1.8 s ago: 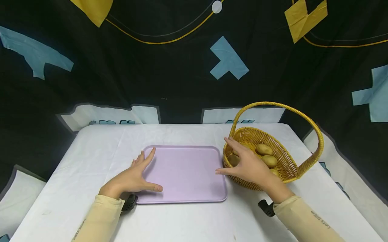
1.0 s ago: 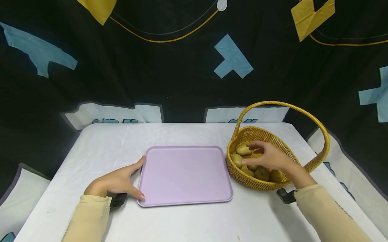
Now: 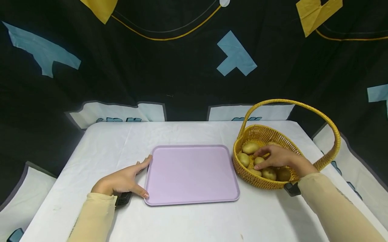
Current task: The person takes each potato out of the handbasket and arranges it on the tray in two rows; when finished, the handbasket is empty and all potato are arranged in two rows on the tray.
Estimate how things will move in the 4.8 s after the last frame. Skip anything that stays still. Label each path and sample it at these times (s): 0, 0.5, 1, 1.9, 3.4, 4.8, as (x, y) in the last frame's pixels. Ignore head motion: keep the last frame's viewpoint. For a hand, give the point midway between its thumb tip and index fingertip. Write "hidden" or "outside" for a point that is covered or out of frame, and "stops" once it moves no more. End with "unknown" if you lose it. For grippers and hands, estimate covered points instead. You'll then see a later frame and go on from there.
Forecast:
small round potato: (259, 162) (259, 162) (261, 156) (231, 147) (164, 154) (162, 155)
right hand: (249, 161) (249, 162) (251, 155) (221, 148) (156, 155) (188, 150)

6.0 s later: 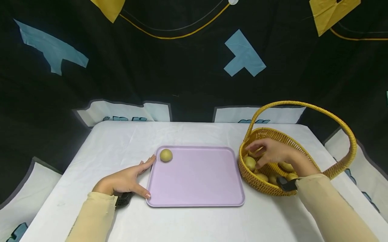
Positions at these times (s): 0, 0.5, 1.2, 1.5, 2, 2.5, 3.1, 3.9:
greenish-yellow oval potato: (250, 163) (250, 163) (248, 161) (247, 161) (248, 162) (252, 154) (244, 140) (193, 152)
right hand: (245, 158) (243, 162) (242, 165) (241, 165) (241, 165) (244, 155) (236, 139) (185, 151)

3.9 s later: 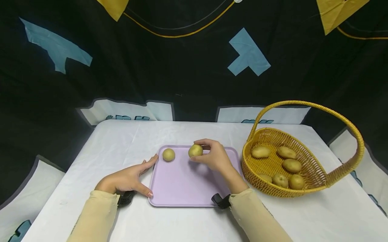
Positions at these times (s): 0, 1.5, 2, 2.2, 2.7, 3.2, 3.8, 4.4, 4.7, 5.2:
greenish-yellow oval potato: (196, 152) (187, 155) stops
tan oval potato: (265, 179) (265, 179) (265, 179) (265, 179) hidden hidden hidden hidden (264, 174) (266, 164)
right hand: (188, 151) (179, 156) (182, 155) (187, 155) (211, 152) (247, 153) (253, 170) (252, 174) (254, 174) (257, 162)

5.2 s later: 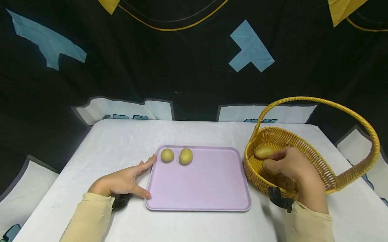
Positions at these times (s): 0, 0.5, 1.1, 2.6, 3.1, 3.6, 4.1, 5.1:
tan oval potato: (270, 165) (260, 147) (232, 148) (205, 158) stops
round potato with dark spots: (286, 182) (286, 182) (286, 182) (286, 182) (286, 182) (286, 182) (286, 182) (278, 178)
right hand: (260, 163) (252, 144) (225, 148) (202, 158) (211, 154) (248, 151) (265, 165) (269, 179)

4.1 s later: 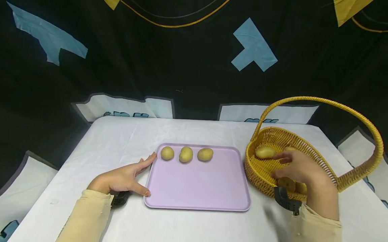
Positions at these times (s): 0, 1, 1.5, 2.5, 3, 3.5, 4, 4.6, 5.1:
round potato with dark spots: (286, 184) (279, 178) (278, 163) (234, 149) (222, 156) stops
right hand: (266, 165) (270, 179) (266, 162) (226, 149) (213, 156) (214, 156) (213, 157) (244, 149) (244, 150)

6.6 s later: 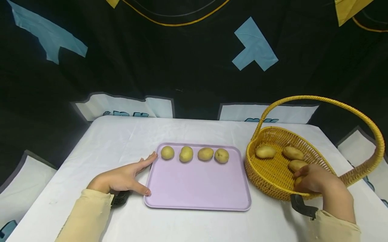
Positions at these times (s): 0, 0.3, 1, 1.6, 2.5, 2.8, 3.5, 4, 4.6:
round golden potato: (300, 182) (298, 181) (290, 159) (251, 154) (192, 171) (171, 175) (165, 175) stops
right hand: (288, 183) (286, 183) (277, 157) (241, 152) (185, 172) (165, 175) (158, 174) stops

